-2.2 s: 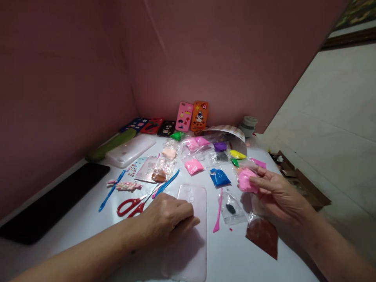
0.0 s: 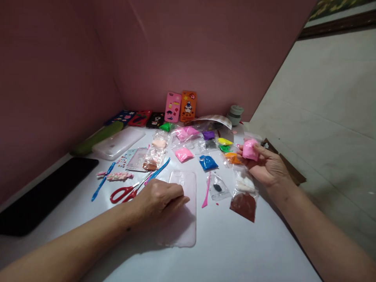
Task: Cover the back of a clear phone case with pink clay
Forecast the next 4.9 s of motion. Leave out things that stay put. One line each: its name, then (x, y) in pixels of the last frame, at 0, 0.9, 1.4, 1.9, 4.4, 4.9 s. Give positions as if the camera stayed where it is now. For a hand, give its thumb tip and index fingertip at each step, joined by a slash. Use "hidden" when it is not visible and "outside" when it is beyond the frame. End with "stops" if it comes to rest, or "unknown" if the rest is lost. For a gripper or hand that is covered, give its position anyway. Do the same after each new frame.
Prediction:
clear bag of light pink clay: (250, 150) (271, 151) (245, 168) (206, 226) (215, 243) (223, 248)
left hand: (184, 196)/(171, 208) (212, 201)/(211, 208) (211, 174)/(210, 178) (210, 218)/(198, 234) outside (197, 255)/(197, 261)
right hand: (251, 144)/(250, 142) (270, 139)/(269, 139) (235, 163)/(228, 160) (215, 215)/(200, 194) unknown

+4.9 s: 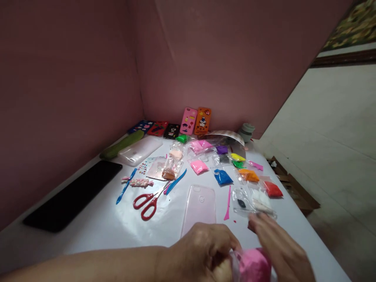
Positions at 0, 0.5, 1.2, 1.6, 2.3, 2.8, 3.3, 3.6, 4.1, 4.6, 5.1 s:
clear bag of light pink clay: (253, 265) (246, 262) (242, 241) (239, 241) (242, 242) (244, 256) (236, 257) (237, 248) (238, 248) (243, 244) (244, 250)
left hand: (225, 270)/(228, 276) (221, 243)/(231, 255) (231, 229)/(232, 230) (232, 243)/(237, 236) (233, 242)/(237, 232) (238, 258)/(239, 241) (238, 264)/(236, 249) (231, 247)/(231, 245) (234, 252)/(232, 249) (234, 249)/(243, 242) (242, 269)/(254, 266)

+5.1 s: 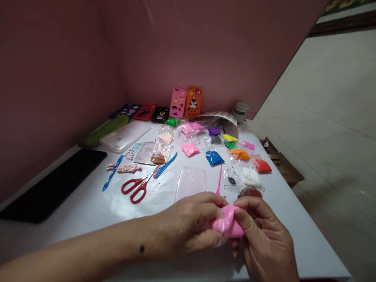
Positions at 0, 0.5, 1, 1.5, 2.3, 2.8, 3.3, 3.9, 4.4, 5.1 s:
clear bag of light pink clay: (229, 222) (229, 219) (228, 223) (232, 220) (233, 223) (238, 221) (237, 218) (234, 220) (238, 221) (237, 232)
small lump of pink clay: hidden hidden hidden (213, 216) (210, 209) (203, 191) (206, 200) (212, 210) (201, 203) (196, 190)
left hand: (226, 239)/(237, 235) (219, 231)/(214, 235) (211, 244)/(207, 236) (218, 235)/(221, 223) (213, 225)/(210, 226) (217, 207)/(206, 207) (218, 213)/(210, 215) (207, 218)/(206, 220) (206, 224)/(203, 221) (209, 195)/(208, 196)
right hand: (232, 210)/(234, 210) (234, 207)/(237, 207) (237, 214)/(238, 214) (239, 212)/(241, 211) (241, 215)/(243, 213) (242, 208)/(242, 209) (243, 208)/(245, 207) (239, 210)/(240, 208) (247, 213)/(247, 210) (279, 174)/(274, 172)

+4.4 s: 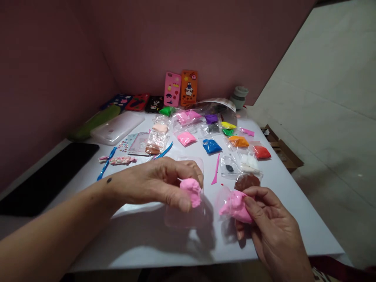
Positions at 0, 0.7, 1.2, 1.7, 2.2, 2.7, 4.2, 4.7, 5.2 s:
clear bag of light pink clay: (234, 208) (233, 217) (233, 217) (233, 217) (233, 217) (233, 217) (227, 223) (231, 209) (226, 197)
small lump of pink clay: (191, 191) (188, 179) (185, 172) (193, 167) (195, 171) (193, 172) (185, 172) (188, 181) hidden
small zip bag of magenta clay: (247, 132) (247, 132) (244, 129) (276, 107) (217, 176) (216, 174) (245, 124) stops
left hand: (196, 213)/(193, 209) (202, 183)/(202, 184) (203, 175)/(194, 188) (198, 170)/(204, 165) (201, 178)/(208, 166) (201, 177)/(207, 168) (198, 176)/(204, 173) (197, 173)/(205, 176) (206, 185)/(207, 190)
right hand: (243, 199)/(243, 197) (277, 159)/(272, 157) (245, 121)/(245, 125) (271, 102)/(272, 104) (213, 164)/(207, 165) (216, 158)/(212, 157) (229, 222)/(216, 205) (230, 209)/(220, 204) (219, 199)/(213, 181)

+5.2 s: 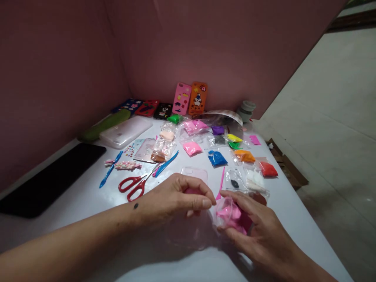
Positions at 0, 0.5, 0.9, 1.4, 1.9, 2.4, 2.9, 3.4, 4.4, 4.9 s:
clear bag of light pink clay: (231, 216) (226, 228) (224, 241) (225, 238) (225, 233) (224, 231) (226, 227) (227, 250) (227, 238) (248, 232)
small lump of pink clay: hidden hidden hidden hidden hidden hidden hidden hidden (206, 221) (201, 189)
left hand: (215, 204)/(215, 208) (219, 229)/(210, 238) (213, 248)/(201, 259) (217, 240)/(205, 256) (220, 239)/(213, 246) (209, 241)/(199, 246) (220, 233)/(220, 233) (220, 259)/(213, 265) (204, 220)/(198, 228) (207, 197)/(204, 195)
right hand: (226, 219)/(220, 198) (222, 228)/(211, 198) (221, 240)/(206, 206) (223, 239)/(207, 201) (226, 239)/(211, 196) (216, 246)/(207, 195) (218, 244)/(210, 186) (216, 267)/(209, 188) (223, 248)/(220, 185) (241, 235)/(228, 198)

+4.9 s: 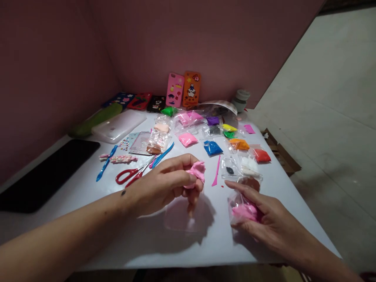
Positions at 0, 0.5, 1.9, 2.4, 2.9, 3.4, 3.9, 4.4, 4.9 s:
clear bag of light pink clay: (243, 211) (245, 212) (245, 195) (248, 194) (250, 194) (255, 206) (247, 197) (239, 189) (263, 208)
small lump of pink clay: (196, 172) (193, 185) (191, 173) (191, 170) (190, 168) (191, 172) stops
left hand: (202, 180)/(199, 178) (204, 176)/(207, 169) (201, 179)/(201, 178) (201, 177)/(204, 174) (201, 170)/(200, 173) (204, 181)/(205, 176) (204, 185)/(202, 180) (203, 183)/(203, 180) (205, 182)/(203, 181)
right hand: (236, 214)/(223, 183) (237, 215)/(225, 185) (244, 195)/(236, 179) (247, 193)/(241, 179) (249, 189)/(245, 173) (252, 197)/(251, 191) (232, 186)/(225, 188) (232, 183)/(230, 191) (276, 183)/(278, 195)

